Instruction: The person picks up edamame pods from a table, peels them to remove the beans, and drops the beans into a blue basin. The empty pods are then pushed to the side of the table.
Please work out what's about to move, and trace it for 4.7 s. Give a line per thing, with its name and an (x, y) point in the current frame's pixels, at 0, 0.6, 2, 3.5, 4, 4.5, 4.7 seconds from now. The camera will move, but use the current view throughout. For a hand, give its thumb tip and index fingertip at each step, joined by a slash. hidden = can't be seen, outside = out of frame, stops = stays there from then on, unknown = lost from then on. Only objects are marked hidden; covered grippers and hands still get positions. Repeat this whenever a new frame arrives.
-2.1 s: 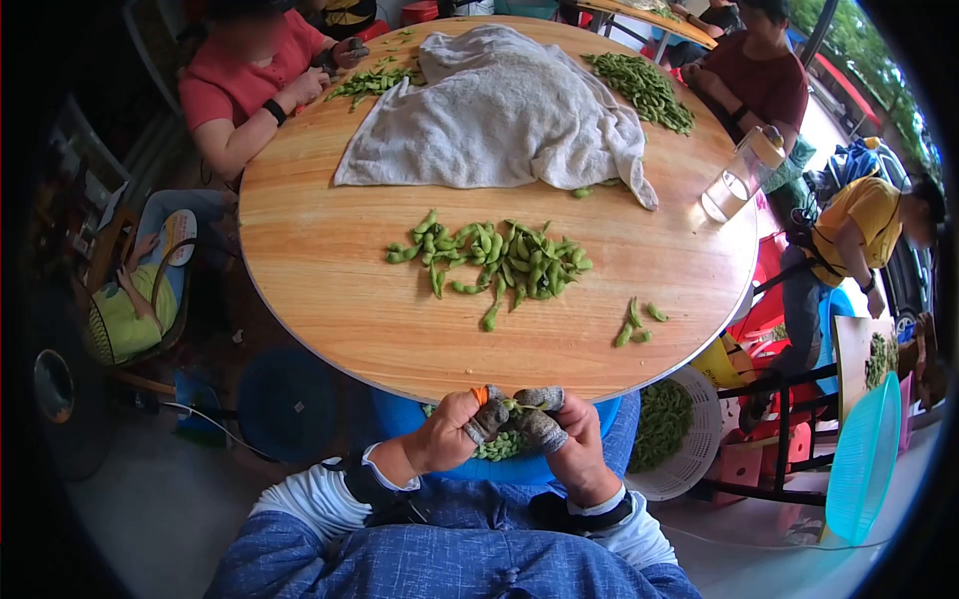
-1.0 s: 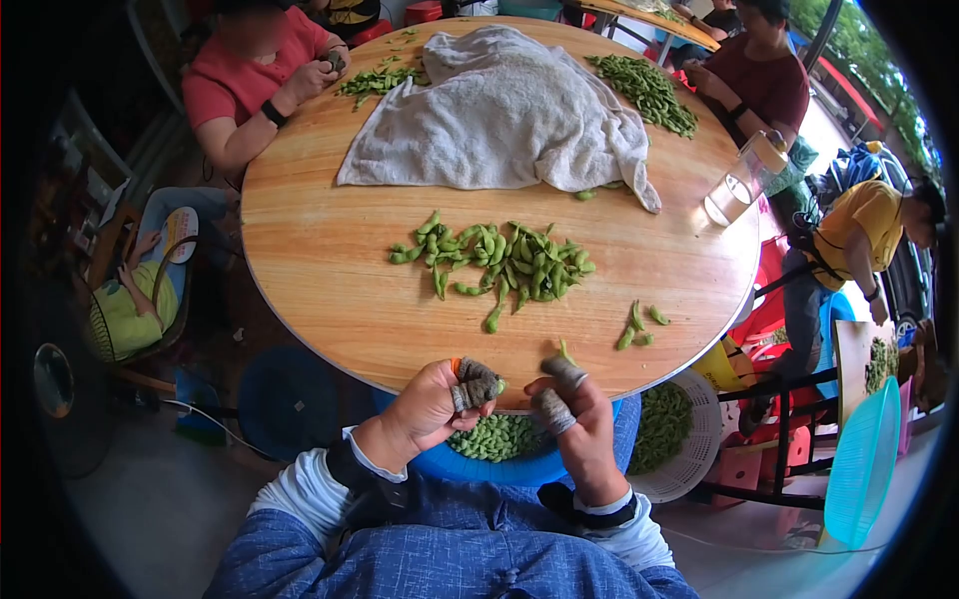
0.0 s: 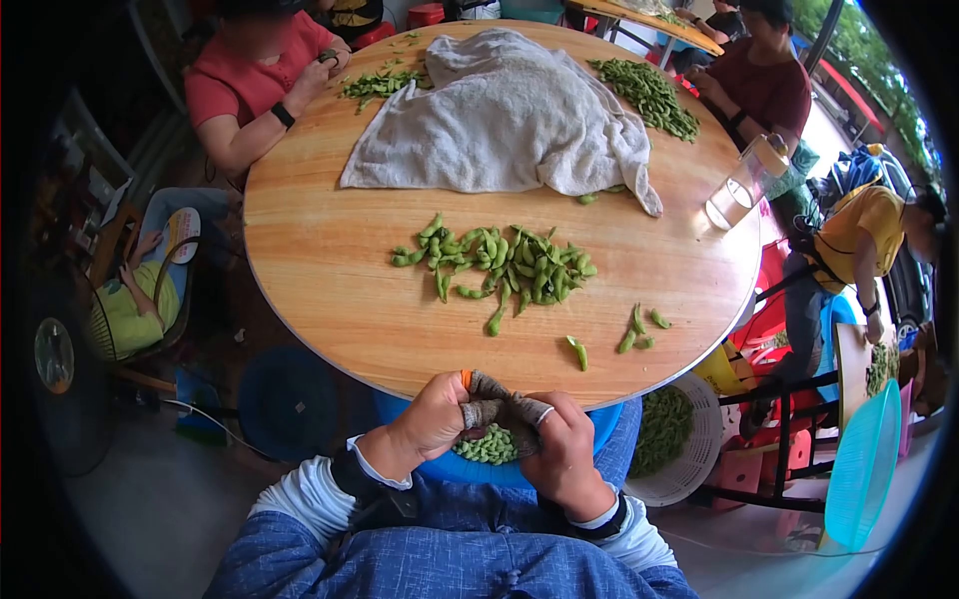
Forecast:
green edamame pod: (496, 320) (496, 320) (529, 401) (530, 388) (531, 399) (516, 408) (508, 415)
left hand: (504, 404)/(506, 403) (481, 484)/(499, 473) (516, 405)/(516, 379) (527, 410)/(525, 385) (518, 416)/(522, 396) (505, 421)/(510, 408) (496, 420)/(506, 408)
right hand: (522, 424)/(520, 405) (566, 381)/(564, 356) (539, 419)/(527, 404) (533, 407)/(525, 391) (539, 415)/(534, 402) (524, 430)/(520, 417) (524, 427)/(521, 417)

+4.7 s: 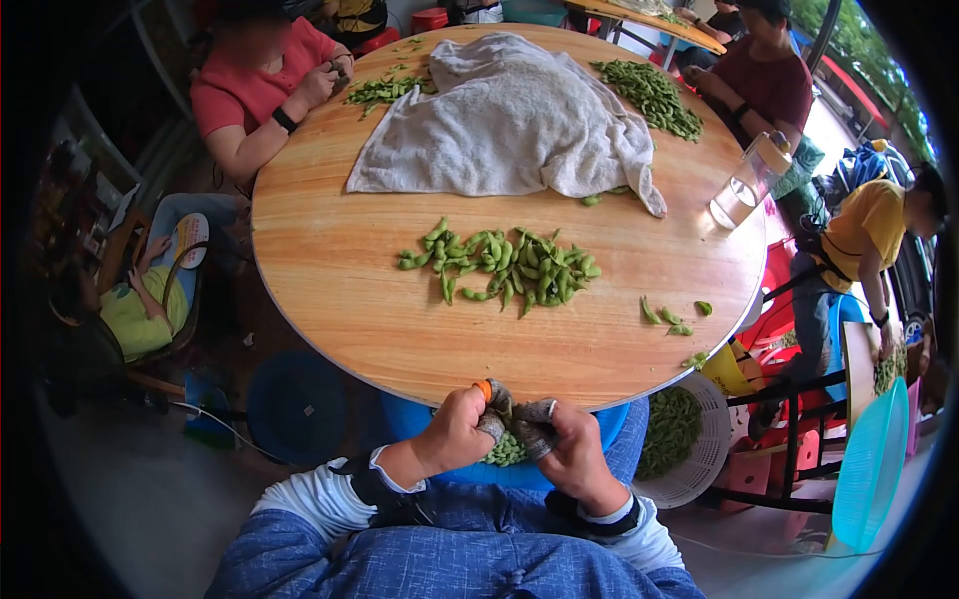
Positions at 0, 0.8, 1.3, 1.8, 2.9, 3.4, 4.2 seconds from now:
green edamame pod: (512, 415) (678, 382) hidden hidden hidden hidden hidden
green edamame pod: (477, 294) (482, 295) (520, 392) (523, 400) (519, 410) (520, 412) (509, 408)
left hand: (500, 421)/(511, 409) (467, 303)/(472, 293) (518, 407)/(519, 385) (518, 414)/(519, 411) (511, 422)/(511, 409) (506, 412)/(512, 417) (501, 407)/(500, 405)
right hand: (528, 427)/(525, 417) (682, 388)/(686, 377) (541, 402)/(531, 386) (541, 420)/(532, 400) (538, 414)/(532, 395) (539, 425)/(526, 407) (520, 426)/(516, 411)

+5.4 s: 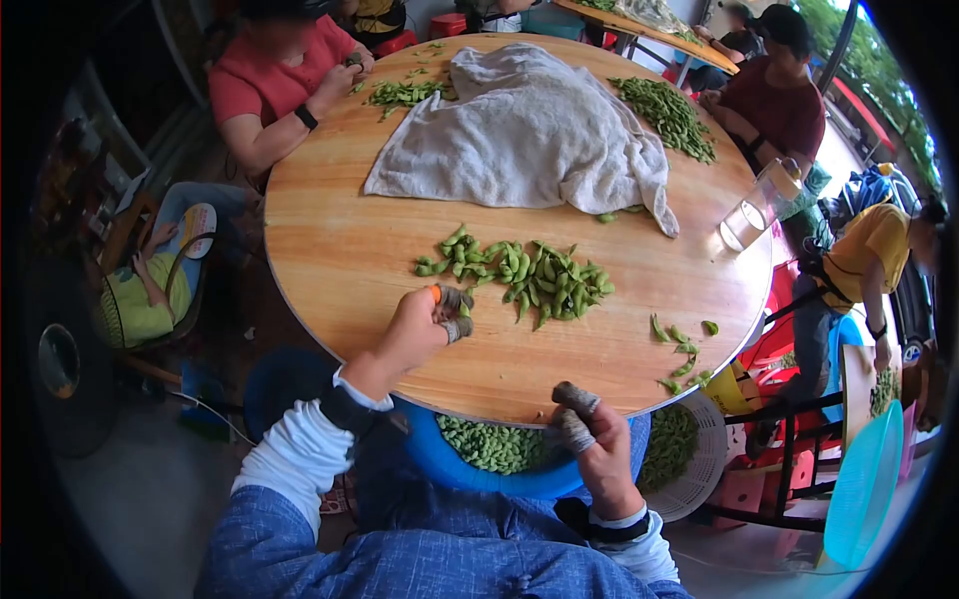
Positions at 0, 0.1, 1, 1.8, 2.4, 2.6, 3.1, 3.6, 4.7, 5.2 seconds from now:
green edamame pod: (465, 310) (485, 344) (541, 416) (535, 427) (535, 420) (542, 416) (539, 401) (522, 422) (521, 434) (512, 422)
left hand: (470, 322)/(468, 306) (487, 347)/(486, 328) (516, 432)/(518, 412) (490, 439)/(505, 421) (526, 429)/(526, 412) (532, 428)/(538, 424) (529, 402)/(540, 398) (528, 429)/(524, 429) (531, 443)/(543, 437) (502, 421)/(523, 419)
right hand: (562, 419)/(562, 391) (542, 417)/(545, 378) (568, 419)/(558, 404) (559, 424)/(547, 417) (559, 423)/(549, 409) (558, 425)/(549, 410) (551, 407)/(545, 393) (542, 421)/(535, 418) (544, 431)/(538, 421) (533, 433)/(524, 416)

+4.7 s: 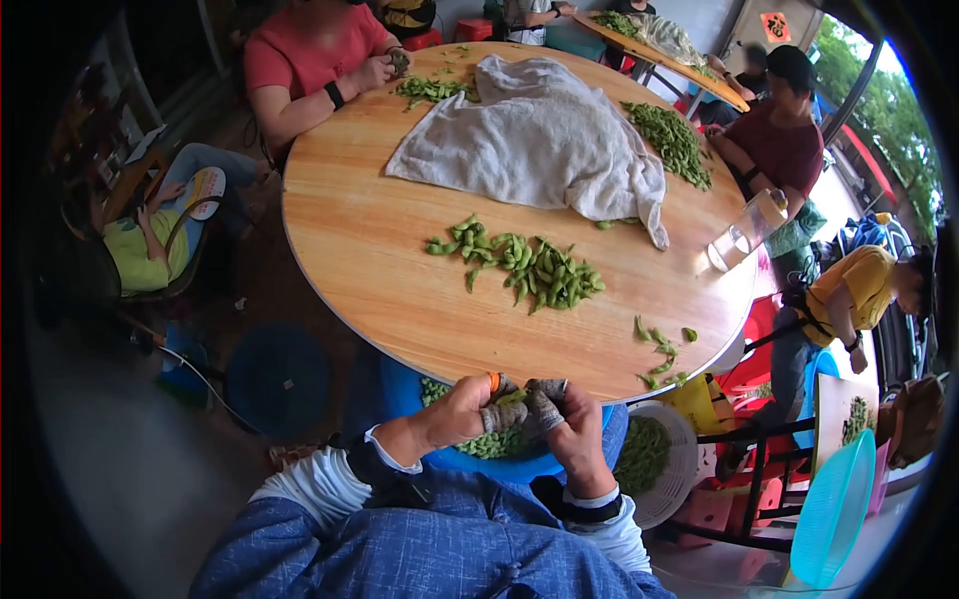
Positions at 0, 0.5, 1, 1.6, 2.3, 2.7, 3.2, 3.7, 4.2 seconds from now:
green edamame pod: (514, 398) (507, 388) (689, 362) hidden hidden hidden hidden hidden hidden
green edamame pod: (470, 279) (470, 279) (470, 279) (470, 275) (523, 363) (527, 367) (531, 364) (534, 384) (538, 387)
left hand: (523, 407)/(534, 403) (496, 387)/(515, 388) (493, 439)/(507, 430) (467, 282)/(470, 267) (520, 361)/(520, 350) (528, 363)/(527, 356) (522, 360)/(526, 382) (507, 398)/(511, 384) (514, 403)/(514, 395)
right hand: (534, 400)/(529, 391) (524, 402)/(518, 383) (700, 368)/(705, 354) (671, 353)/(672, 342) (528, 376)/(524, 360) (533, 388)/(533, 368) (550, 376)/(557, 348) (545, 394)/(534, 387) (543, 395)/(535, 389)

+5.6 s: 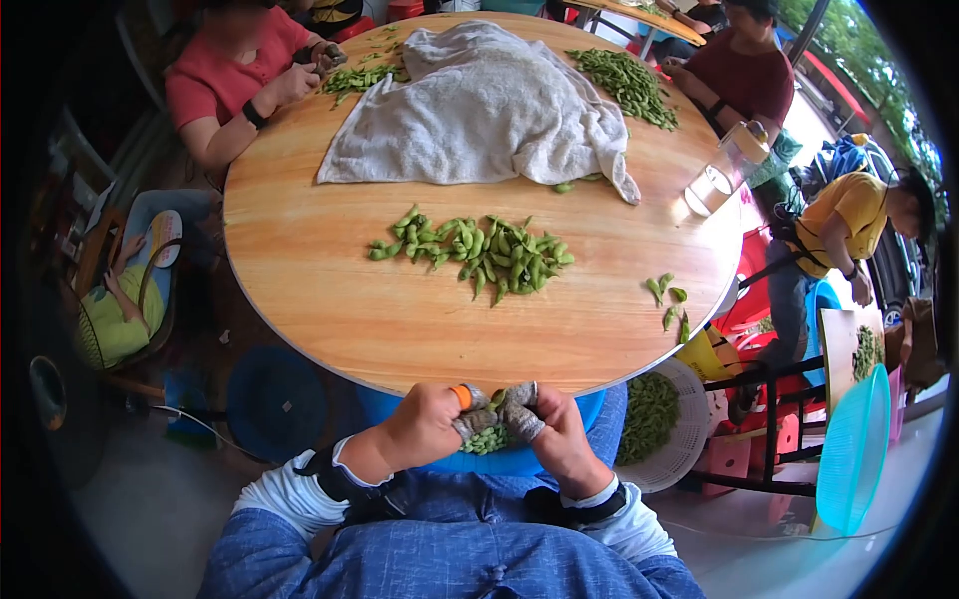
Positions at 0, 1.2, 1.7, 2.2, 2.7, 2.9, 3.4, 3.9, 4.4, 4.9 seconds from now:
green edamame pod: (385, 252) (387, 271) (477, 381) (491, 397) (491, 394) (493, 394) (498, 396) (497, 395) (501, 395) (493, 399)
left hand: (490, 419)/(485, 415) (385, 276)/(385, 268) (477, 399)/(478, 392) (457, 423)/(471, 394) (451, 422)/(468, 395) (456, 424)/(459, 406) (459, 422)/(466, 401) (487, 407)/(489, 396) (471, 412)/(469, 400) (476, 420)/(483, 395)
right hand: (507, 410)/(501, 409) (549, 396)/(545, 378) (495, 389)/(483, 368) (506, 387)/(492, 381) (503, 401)/(491, 396) (504, 400)/(492, 393) (504, 400)/(497, 392) (508, 406)/(501, 394) (515, 411)/(513, 396) (514, 418)/(511, 405)

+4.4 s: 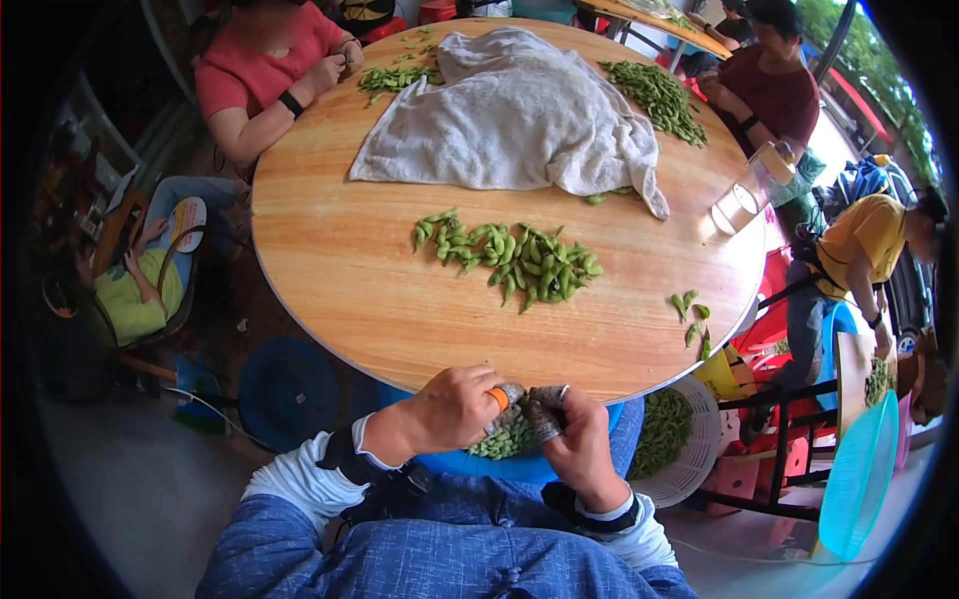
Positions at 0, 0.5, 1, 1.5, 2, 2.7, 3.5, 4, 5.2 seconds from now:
green edamame pod: (526, 401) (517, 404) (520, 397) (530, 389) (531, 386) (654, 372) hidden hidden hidden
green edamame pod: (421, 235) (421, 235) (421, 235) (421, 235) (421, 235) (421, 235) (419, 233) (404, 255) (520, 396)
left hand: (494, 416)/(494, 404) (499, 424)/(507, 400) (508, 380)/(514, 390) (485, 358)/(502, 360) (518, 395)/(522, 375) (506, 365)/(531, 351) (402, 243)/(421, 222) (399, 256)/(402, 250) (515, 402)/(521, 359)
right hand: (538, 418)/(537, 402) (537, 424)/(535, 411) (544, 404)/(538, 398) (559, 401)/(558, 388) (548, 395)/(547, 382) (683, 380)/(684, 366) (704, 404)/(700, 400) (598, 385)/(597, 366) (531, 417)/(520, 401)

